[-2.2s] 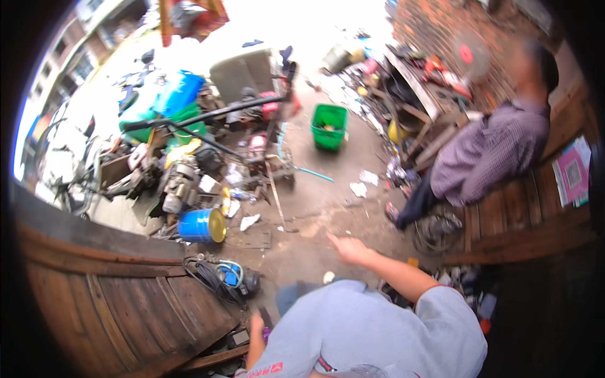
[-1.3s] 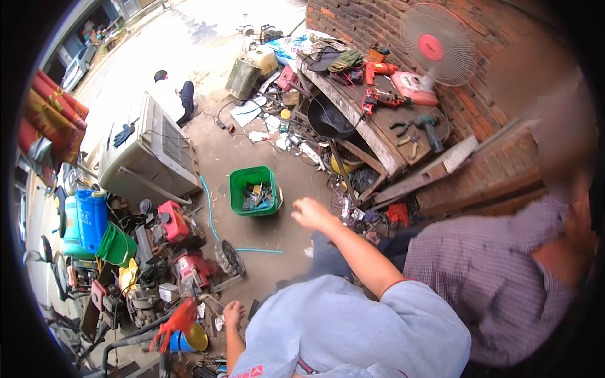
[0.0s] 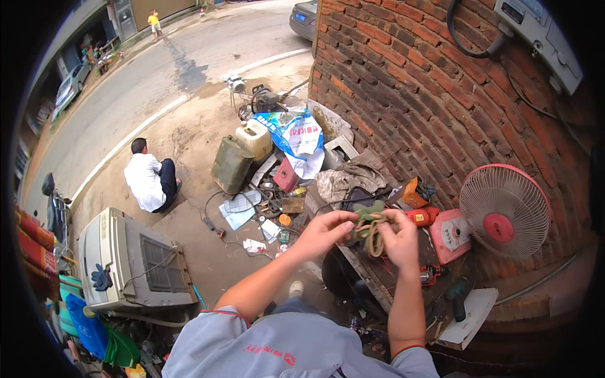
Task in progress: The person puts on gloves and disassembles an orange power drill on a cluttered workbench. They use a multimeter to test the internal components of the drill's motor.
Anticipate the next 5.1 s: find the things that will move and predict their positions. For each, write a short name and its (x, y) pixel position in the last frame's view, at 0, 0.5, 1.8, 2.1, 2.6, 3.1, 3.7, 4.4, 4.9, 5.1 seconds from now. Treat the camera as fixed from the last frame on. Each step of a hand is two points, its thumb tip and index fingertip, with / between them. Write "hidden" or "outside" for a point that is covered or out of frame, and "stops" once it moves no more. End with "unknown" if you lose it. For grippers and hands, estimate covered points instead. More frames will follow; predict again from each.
left hand: (351, 225)/(356, 221) (326, 271)/(325, 261) (310, 250)/(315, 253) (309, 244)/(320, 235) (291, 250)/(291, 233) (294, 340)/(289, 337) (306, 312)/(296, 316) (348, 306)/(342, 305) (371, 247)/(375, 234) (377, 231)/(380, 226)
right hand: (380, 221)/(378, 217) (328, 270)/(327, 262) (297, 302)/(303, 300) (302, 305)/(304, 300) (289, 326)/(293, 323) (289, 324)/(283, 309) (304, 323)/(300, 320) (370, 251)/(352, 234) (393, 203)/(374, 190) (407, 195)/(390, 180)

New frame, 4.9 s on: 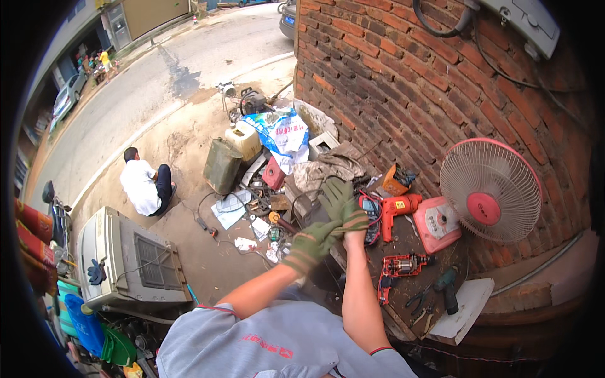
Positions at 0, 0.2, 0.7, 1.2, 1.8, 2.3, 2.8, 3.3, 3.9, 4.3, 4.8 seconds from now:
orange drill housing cover: (397, 207) (397, 207) (397, 207) (397, 207) (397, 207) (397, 207) (397, 207) (397, 207) (395, 206) (395, 203) (394, 235)
left hand: (334, 236)/(337, 224) (338, 220)/(344, 216) (348, 216)/(351, 207) (343, 225)/(342, 204) (359, 246)/(357, 231) (353, 230)/(350, 225) (351, 225)/(347, 220) (343, 223)/(344, 212) (395, 217)/(392, 198) (394, 213)/(390, 194) (394, 247)/(394, 221)
right hand: (353, 192)/(337, 181) (370, 185)/(354, 171) (378, 169)/(371, 154) (374, 178)/(369, 172) (386, 229)/(392, 226) (366, 235)/(374, 230) (365, 229)/(371, 233) (404, 234)/(411, 236) (408, 304)/(410, 299) (371, 357)/(374, 355) (381, 343)/(384, 339)

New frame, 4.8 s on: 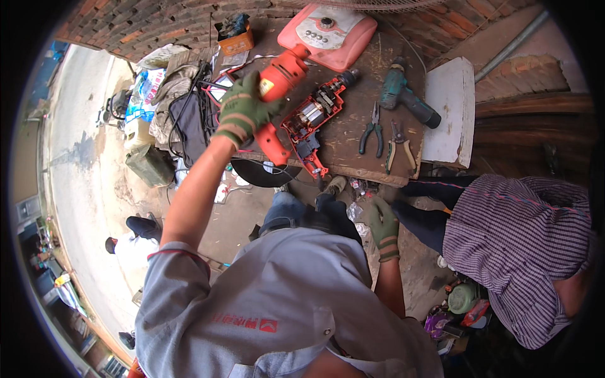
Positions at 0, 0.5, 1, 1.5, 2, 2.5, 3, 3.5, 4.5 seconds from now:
orange drill housing cover: (270, 90) (303, 111) (309, 111) (312, 112) (304, 120) (314, 124) (314, 133) (310, 120) (302, 126)
orange power drill body with motor: (312, 113) (312, 113) (312, 113) (312, 113) (309, 123) (320, 126) (320, 135) (317, 123) (305, 129)
left hand: (280, 104)/(259, 76) (309, 128)/(286, 98) (317, 125)/(295, 95) (324, 128)/(300, 96) (312, 162)/(308, 172) (331, 159)/(325, 164) (336, 166)/(330, 172) (330, 159)/(325, 168) (289, 214)/(286, 216)
right hand: (372, 207)/(374, 198) (378, 191)/(378, 182) (362, 190)/(361, 182) (354, 181)/(355, 173) (298, 97)/(300, 84) (306, 112)/(308, 108) (301, 115)/(313, 113) (304, 86)/(308, 87) (353, 149)/(348, 140)

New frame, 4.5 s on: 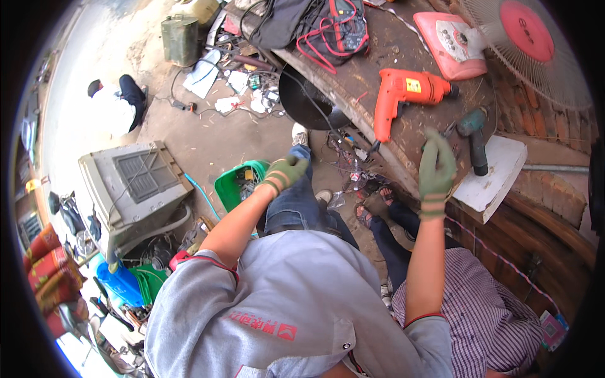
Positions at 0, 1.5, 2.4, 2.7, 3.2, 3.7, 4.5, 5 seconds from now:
white power strip: hidden hidden hidden hidden (315, 129) (316, 118) (304, 137) (299, 130)
black drill plug with cord: hidden hidden hidden hidden (335, 178) (334, 163) (314, 140) (314, 150)
white plug with cord: hidden hidden hidden hidden hidden (319, 124) (307, 140) hidden
left hand: (305, 161)/(297, 162) outside (317, 240)/(316, 237) (325, 235)/(325, 232) (308, 172)/(305, 162) (313, 121)/(317, 114) (307, 143)/(304, 138) (298, 137)/(296, 131)
right hand: (432, 142)/(430, 132) (336, 279)/(335, 276) (351, 239)/(349, 240) (335, 231)/(331, 229) (335, 182)/(334, 184) (337, 169)/(339, 163) (305, 141)/(308, 141) (308, 152)/(313, 154)

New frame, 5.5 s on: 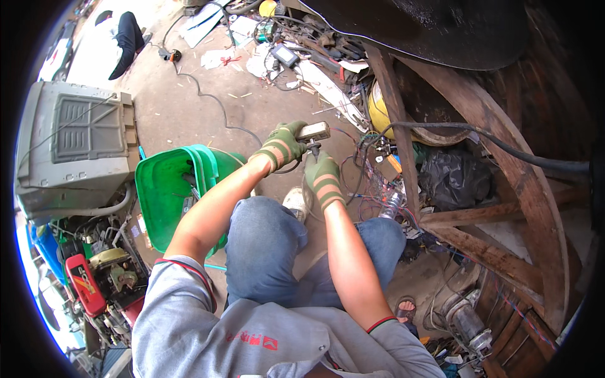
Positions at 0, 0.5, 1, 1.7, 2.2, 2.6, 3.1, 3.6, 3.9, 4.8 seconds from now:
white power strip: (313, 131) (311, 145) (303, 139) stops
black drill plug with cord: (315, 148) (310, 157) (304, 155) stops
left hand: (304, 147)/(304, 124) (302, 152)/(305, 138) (304, 172)/(302, 155) unknown
right hand: (309, 153)/(314, 160) (303, 156)/(309, 157) (356, 217)/(368, 191) unknown

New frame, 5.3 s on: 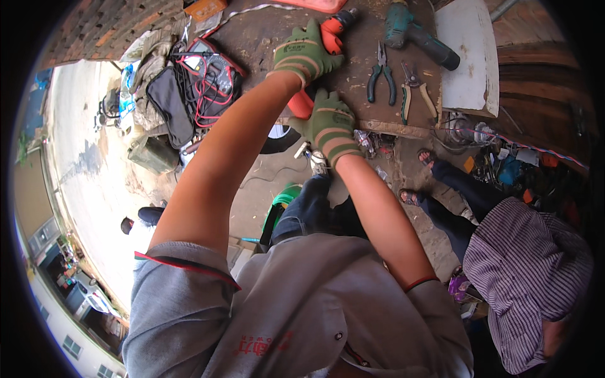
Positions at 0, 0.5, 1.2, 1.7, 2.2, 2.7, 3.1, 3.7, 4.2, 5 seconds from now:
orange drill housing cover: (323, 54) (323, 49) (310, 69) stops
orange power drill body with motor: (326, 56) (326, 51) (314, 72) stops
white power strip: (302, 150) (302, 150) (302, 150) (302, 150) (298, 150) (301, 148) (299, 147) (297, 147) (299, 150) (281, 172)
black drill plug with cord: (307, 156) (307, 156) (307, 156) (307, 156) (306, 151) (312, 152) (317, 131) (317, 131) (317, 131) hidden
white plug with cord: hidden hidden hidden hidden hidden hidden (307, 158) (307, 147) (306, 149) (288, 175)
left hand: (339, 59)/(315, 28) (339, 61)/(315, 27) (269, 93)/(251, 67) (297, 185)/(290, 184) (301, 156)/(291, 146) (302, 153)/(299, 146) (300, 151)/(297, 145) (301, 150)/(295, 146) (303, 152)/(294, 147) (297, 216)/(294, 212)
right hand: (294, 120)/(319, 101) (293, 118)/(312, 101) (332, 135)/(340, 113) (332, 174)/(334, 167) (306, 153)/(312, 152) (313, 157)/(317, 155) (307, 157)/(311, 153) (311, 151)/(315, 152) (307, 154)/(313, 151) (340, 185)/(341, 175)

